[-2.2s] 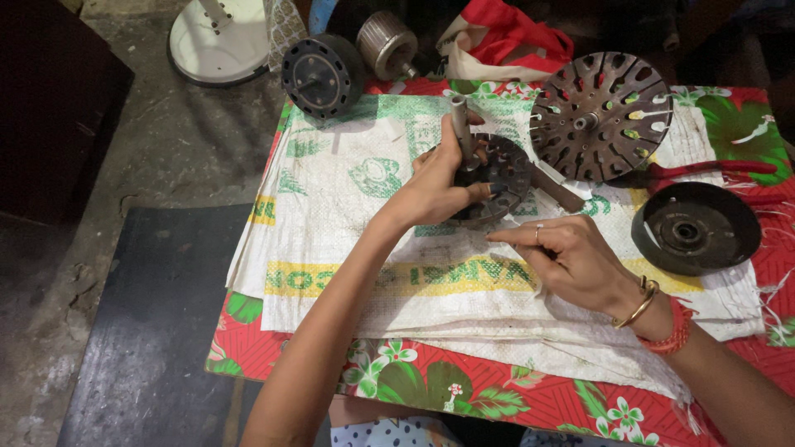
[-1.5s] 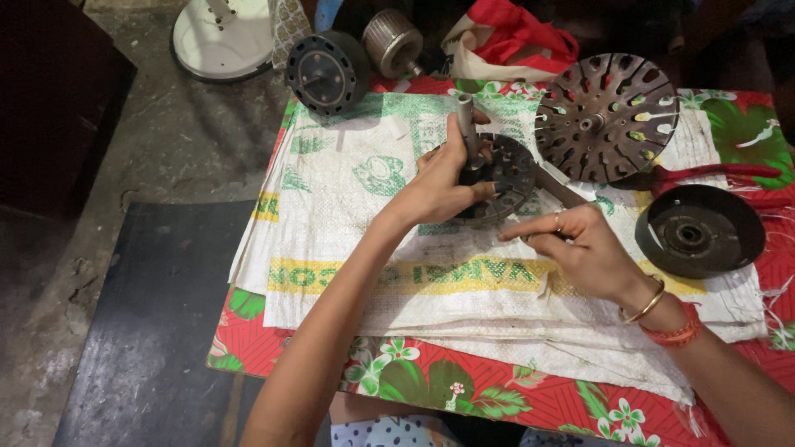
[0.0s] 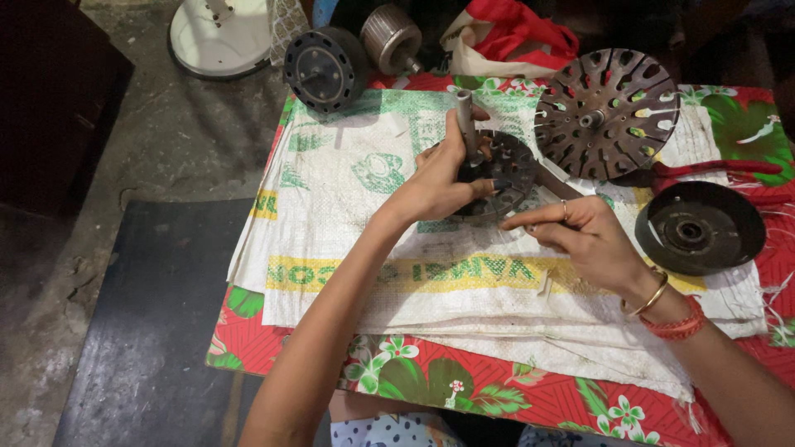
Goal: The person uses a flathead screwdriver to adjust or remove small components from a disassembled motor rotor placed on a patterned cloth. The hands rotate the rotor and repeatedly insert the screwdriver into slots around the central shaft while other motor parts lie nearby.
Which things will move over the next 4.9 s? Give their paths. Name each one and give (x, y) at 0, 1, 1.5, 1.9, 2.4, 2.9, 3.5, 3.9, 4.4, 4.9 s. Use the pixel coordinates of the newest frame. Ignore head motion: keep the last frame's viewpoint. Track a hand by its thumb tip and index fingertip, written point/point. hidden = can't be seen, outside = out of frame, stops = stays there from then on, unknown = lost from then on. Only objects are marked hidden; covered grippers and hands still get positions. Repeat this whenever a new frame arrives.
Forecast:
left hand: (494, 188)/(475, 110) (491, 214)/(473, 115) (495, 192)/(474, 116) (491, 189)/(478, 114) (487, 174)/(466, 116) (483, 191)/(464, 121) (486, 184)/(471, 121) (483, 177)/(472, 128) (495, 214)/(469, 119) (498, 189)/(456, 111)
right hand: (535, 235)/(511, 226) (529, 225)/(499, 195) (535, 218)/(509, 185) (541, 207)/(541, 197) (502, 244)/(491, 234) (499, 257)/(477, 238) (527, 239)/(497, 231) (534, 222)/(496, 217) (536, 217)/(501, 201) (514, 248)/(509, 210)

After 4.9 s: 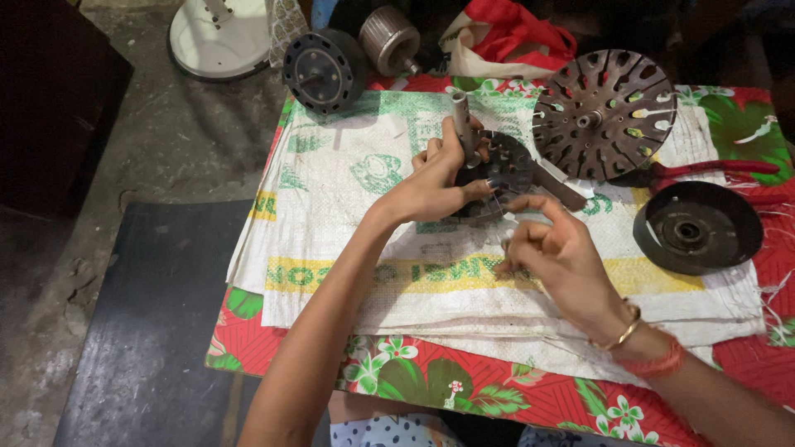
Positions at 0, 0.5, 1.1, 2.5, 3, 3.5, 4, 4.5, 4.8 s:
left hand: (495, 190)/(454, 113) (484, 187)/(455, 118) (484, 189)/(452, 117) (485, 184)/(448, 113) (492, 192)/(453, 118) (491, 190)/(454, 122) (473, 196)/(476, 132) (476, 190)/(458, 123) (480, 189)/(474, 128)
right hand: (511, 248)/(506, 211) (509, 259)/(488, 258) (572, 187)/(563, 176) (503, 272)/(481, 245) (498, 273)/(478, 250) (513, 258)/(493, 240) (511, 236)/(488, 206) (520, 210)/(501, 185) (533, 207)/(531, 197)

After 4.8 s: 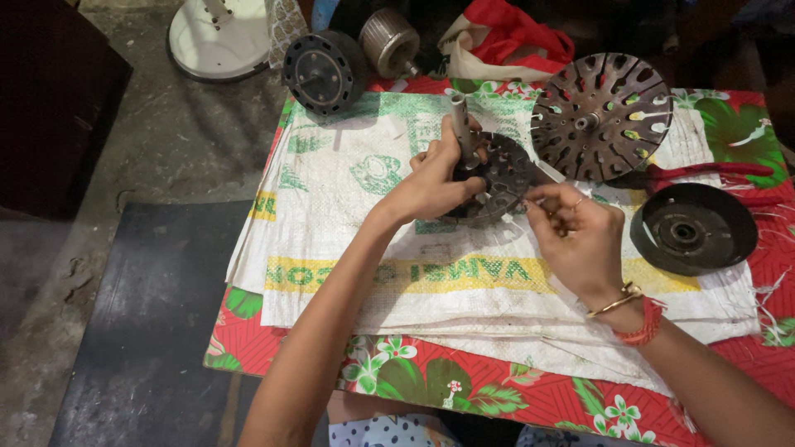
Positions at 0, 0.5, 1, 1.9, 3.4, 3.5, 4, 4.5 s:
small dark slotted motor rotor with long shaft: (487, 175) (485, 175) (482, 176) (473, 159) stops
left hand: (479, 189)/(473, 128) (481, 189)/(471, 125) (472, 156)/(469, 125) (463, 140)/(459, 119) (460, 146)/(465, 117) (458, 145)/(460, 117) (482, 163)/(459, 121) (486, 172)/(462, 120)
right hand: (532, 207)/(530, 197) (500, 238)/(494, 226) (488, 251)/(476, 232) (485, 221)/(480, 205) (497, 196)/(497, 184) (499, 186)/(499, 178) (500, 168)/(503, 159) (505, 161)/(507, 156)

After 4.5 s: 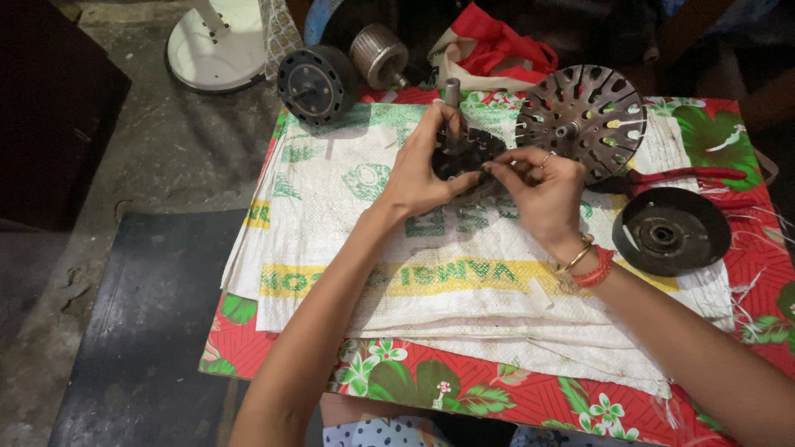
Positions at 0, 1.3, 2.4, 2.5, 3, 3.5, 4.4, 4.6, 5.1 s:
right hand: (494, 165)/(496, 161) (498, 200)/(500, 192) (479, 218)/(467, 212) (482, 217)/(469, 213) (492, 211)/(468, 208) (497, 200)/(481, 201) (520, 179)/(500, 171) (522, 177)/(503, 168) (520, 179)/(503, 164)

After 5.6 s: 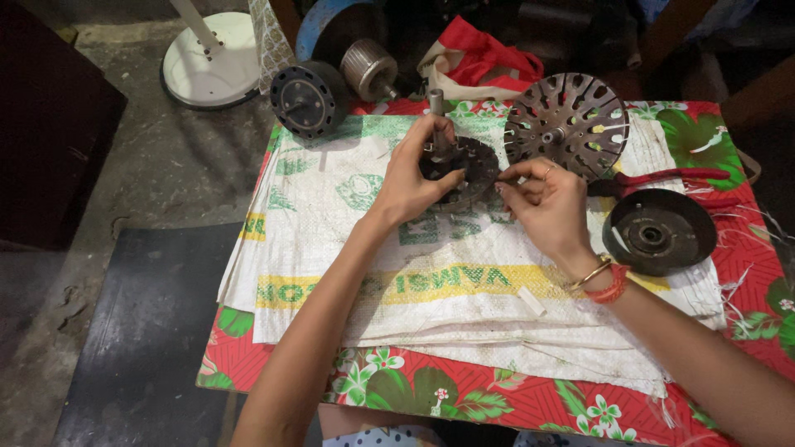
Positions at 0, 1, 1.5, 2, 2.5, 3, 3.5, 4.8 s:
right hand: (500, 188)/(501, 178) (485, 216)/(480, 206) (487, 217)/(476, 211) (468, 233)/(457, 224) (469, 252)/(454, 230) (473, 237)/(446, 220) (510, 224)/(478, 220) (513, 210)/(475, 216)

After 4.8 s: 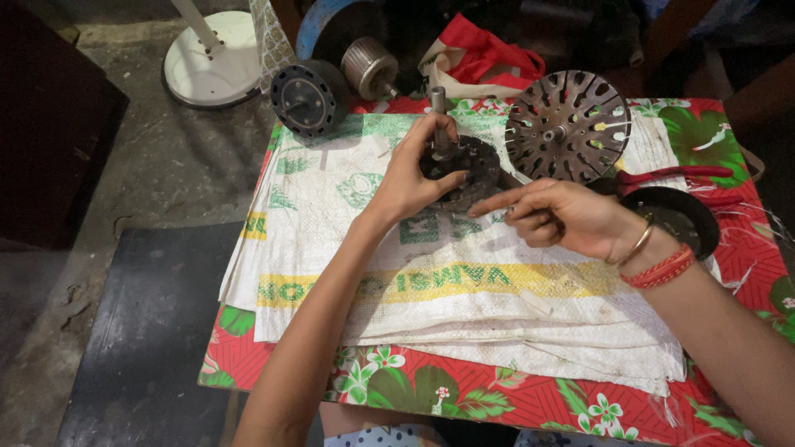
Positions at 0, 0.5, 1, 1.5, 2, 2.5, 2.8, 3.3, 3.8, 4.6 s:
left hand: (463, 179)/(449, 136) (456, 185)/(454, 137) (466, 180)/(450, 133) (462, 180)/(449, 137) (460, 182)/(452, 137) (430, 163)/(452, 138) (431, 171)/(456, 136) (436, 179)/(460, 135) (469, 208)/(460, 129) (463, 184)/(453, 136)
right hand: (516, 210)/(477, 215) (525, 178)/(482, 179) (521, 174)/(486, 161) (500, 193)/(502, 187) (489, 215)/(485, 204) (473, 240)/(460, 222) (483, 230)/(467, 219) (506, 208)/(483, 211) (517, 193)/(482, 198) (506, 204)/(487, 218)

